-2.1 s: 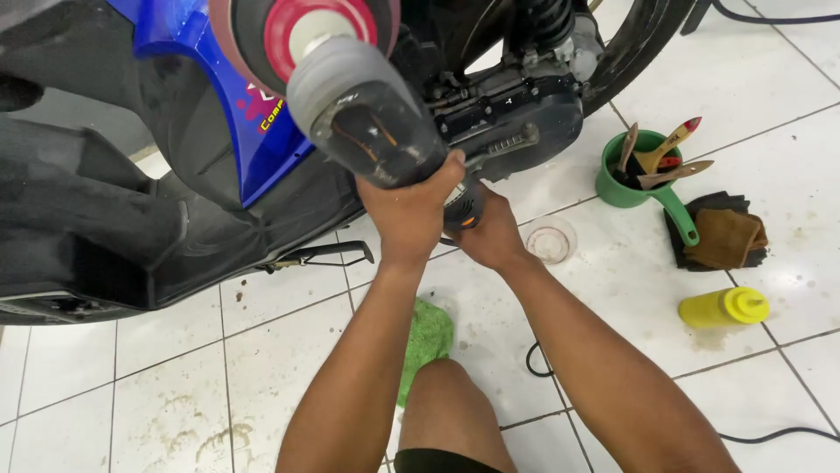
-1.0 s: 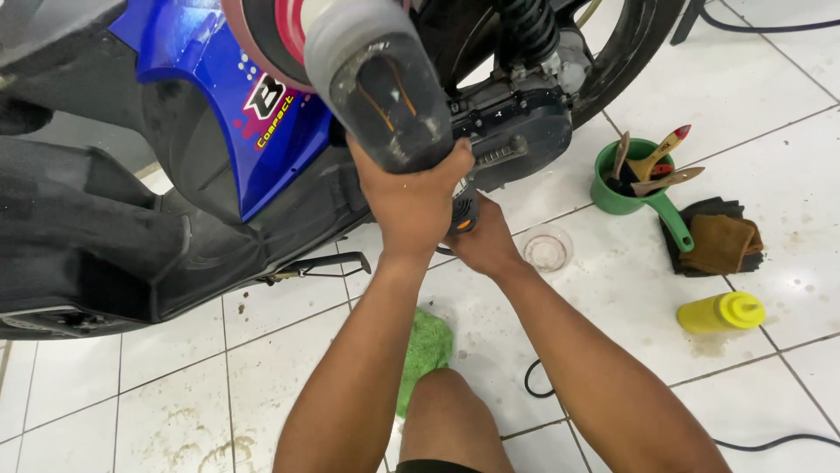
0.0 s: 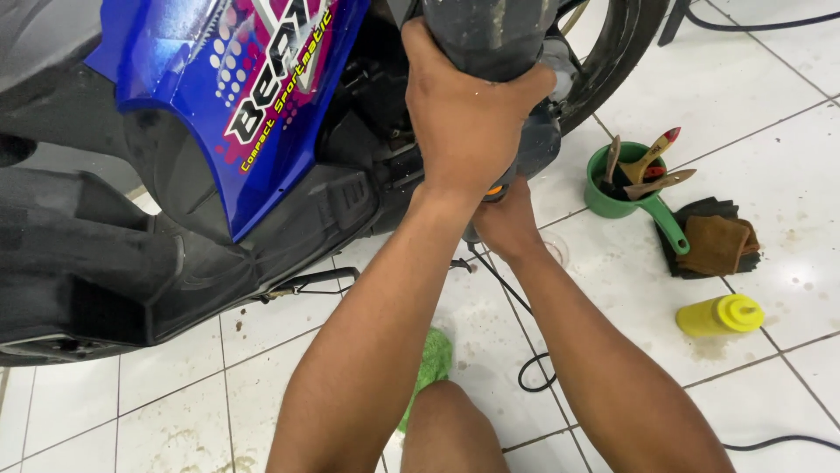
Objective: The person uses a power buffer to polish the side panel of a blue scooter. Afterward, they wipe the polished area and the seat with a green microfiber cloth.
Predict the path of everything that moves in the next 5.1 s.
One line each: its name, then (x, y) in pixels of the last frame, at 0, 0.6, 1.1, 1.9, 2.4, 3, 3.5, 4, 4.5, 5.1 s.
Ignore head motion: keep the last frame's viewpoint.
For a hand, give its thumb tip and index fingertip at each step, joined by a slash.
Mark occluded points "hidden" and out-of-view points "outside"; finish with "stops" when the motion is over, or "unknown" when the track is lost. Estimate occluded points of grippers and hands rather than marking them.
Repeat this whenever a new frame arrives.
dark grey power buffer with pink pad: (488, 46) (517, 21) (365, 154) (339, 224) (360, 201) (393, 205) (404, 208) (386, 204) (368, 200) (343, 202)
left hand: (541, 73)/(458, 39) (561, 31)/(496, 52) (428, 179)/(339, 140) (398, 228)/(362, 212) (423, 210)/(383, 192) (428, 216)/(397, 196) (408, 217)/(385, 201) (385, 214)/(369, 200) (352, 209)/(351, 199) (326, 214)/(331, 197)
right hand: (465, 197)/(463, 190) (474, 179)/(475, 184) (404, 274)/(411, 265) (414, 289)/(424, 270) (446, 256)/(454, 240) (496, 231)/(505, 213) (515, 212)/(515, 190) (515, 204)/(505, 178) (499, 174)/(490, 154) (462, 175)/(452, 141)

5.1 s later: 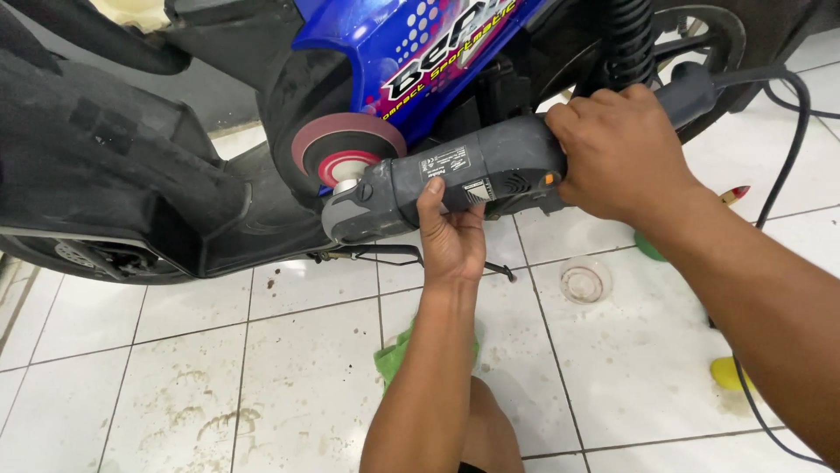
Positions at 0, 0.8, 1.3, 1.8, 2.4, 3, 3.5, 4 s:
dark grey power buffer with pink pad: (453, 173) (489, 155) (522, 161) (506, 113) (483, 130) (584, 78) (470, 186) (495, 173)
left hand: (439, 179)/(440, 167) (481, 158)/(478, 154) (566, 150)/(535, 133) (582, 150)/(529, 96) (557, 164)/(510, 115) (649, 118)/(583, 89) (533, 211)/(471, 182) (546, 207)/(485, 180)
right hand: (568, 173)/(571, 140) (608, 159)/(626, 136) (609, 215)/(623, 190) (532, 247)/(541, 233) (504, 246)/(516, 233) (533, 224)/(534, 220) (475, 299)/(477, 295) (467, 296)/(472, 292)

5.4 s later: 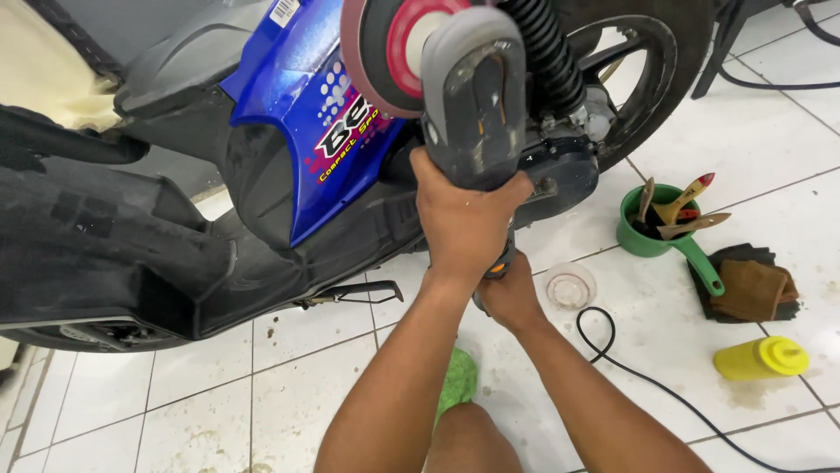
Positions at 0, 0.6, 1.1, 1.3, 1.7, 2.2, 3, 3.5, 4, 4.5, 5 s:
dark grey power buffer with pink pad: (475, 145) (435, 207) (482, 128) (468, 163) (475, 229) (600, 326) (572, 361) (567, 392) (570, 414) (587, 399) (588, 389)
left hand: (516, 174)/(456, 153) (484, 231)/(427, 209) (539, 164)/(456, 123) (540, 195)/(453, 148) (556, 268)/(521, 232) (698, 375)/(671, 332) (607, 371)/(586, 349) (574, 370)/(550, 368) (566, 388)/(548, 382) (584, 389)/(574, 377) (598, 369)/(577, 387)
right hand: (469, 280)/(470, 275) (460, 305)/(459, 297) (483, 272)/(494, 258) (499, 294)/(507, 265) (532, 352)/(528, 255) (646, 428)/(638, 335) (602, 425)/(618, 368) (588, 416)/(593, 386) (679, 420)/(663, 405) (610, 436)/(611, 392) (616, 420)/(615, 380)

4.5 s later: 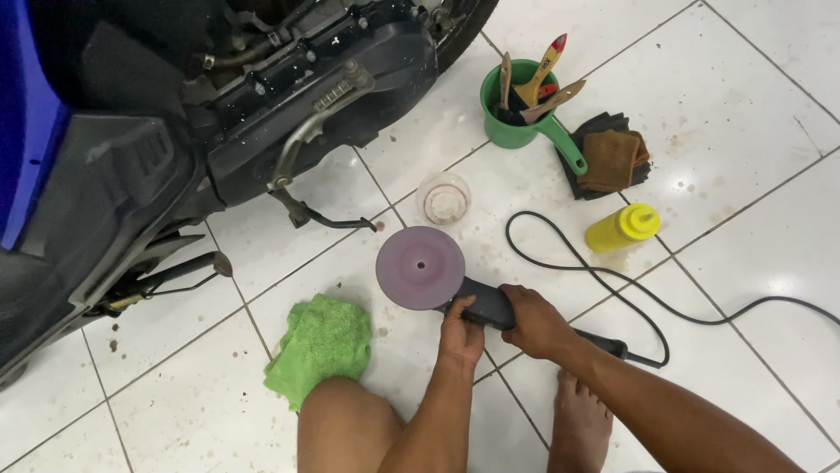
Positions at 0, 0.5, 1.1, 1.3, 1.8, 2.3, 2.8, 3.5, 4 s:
dark grey power buffer with pink pad: (483, 302) (481, 293) (478, 287) (475, 291) (412, 268) stops
green microfiber cloth: (320, 344) (320, 344) (320, 344) (312, 347) (285, 395) (80, 348) (122, 344) outside outside
left hand: (477, 295)/(468, 285) (482, 276)/(470, 296) (378, 326)/(374, 300) (339, 342)/(344, 320) (314, 337)/(288, 327) outside/(34, 151) (93, 145)/(61, 107) (2, 194)/outside outside
right hand: (504, 335)/(501, 291) (507, 318)/(502, 279) (481, 318)/(486, 267) (471, 309)/(464, 275) (319, 411)/(291, 299) (163, 240)/(148, 195) (179, 242)/(196, 169) outside outside

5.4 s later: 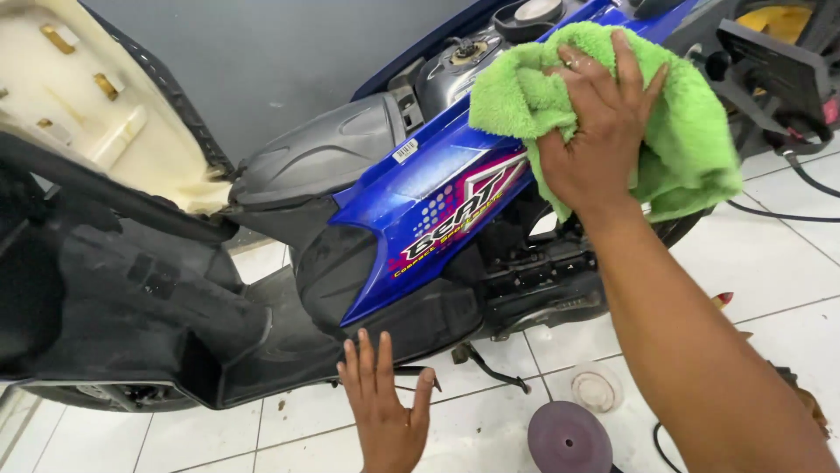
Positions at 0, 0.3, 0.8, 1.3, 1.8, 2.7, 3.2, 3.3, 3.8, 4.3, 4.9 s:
green microfiber cloth: (606, 121) (500, 186) (471, 213) (511, 164) (513, 200) (595, 128) (618, 134) (566, 138) (542, 161) (467, 278) (443, 291)
left hand: (429, 374)/(385, 335) (335, 318)/(317, 306) (348, 324)/(322, 327) (353, 323)/(325, 326) (354, 324)/(324, 326) (354, 326)/(324, 327) (355, 326)/(325, 328) (355, 327)/(324, 329) (354, 326)/(326, 328) (352, 332)/(326, 331) (355, 338)/(328, 329)
right hand: (557, 126)/(545, 79) (436, 232)/(410, 195) (405, 275)/(369, 234) (437, 223)/(422, 179) (452, 252)/(424, 195) (524, 143)/(543, 85) (536, 142)/(536, 93) (482, 169)/(478, 128) (475, 160)/(466, 121) (449, 278)/(409, 282) (397, 326)/(368, 317)

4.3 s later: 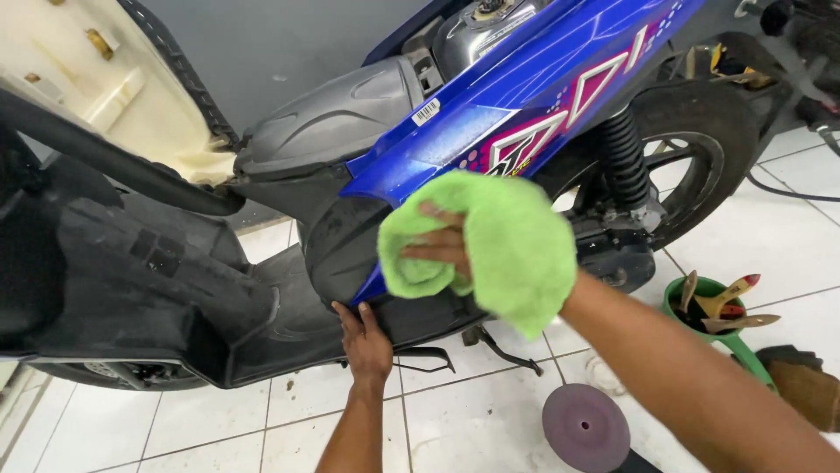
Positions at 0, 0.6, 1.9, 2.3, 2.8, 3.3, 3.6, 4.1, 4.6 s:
green microfiber cloth: (483, 246) (456, 261) (503, 329) (528, 356) outside (617, 457) outside (600, 416) (604, 425)
left hand: (361, 305)/(333, 305) (363, 311)/(335, 302) (459, 246)/(455, 211) (504, 295)/(456, 263) (618, 422)/(585, 322) (589, 439)/(571, 411) (561, 397)/(548, 376) (627, 362)/(573, 317) (585, 375)/(559, 333)
right hand: (464, 247)/(422, 250) (408, 297)/(378, 287) (510, 312)/(515, 215) (538, 364)/(553, 332) (610, 411)/(602, 375) (666, 433)/(632, 402) (662, 400)/(648, 379) (601, 346)/(582, 323) (618, 379)/(601, 343)

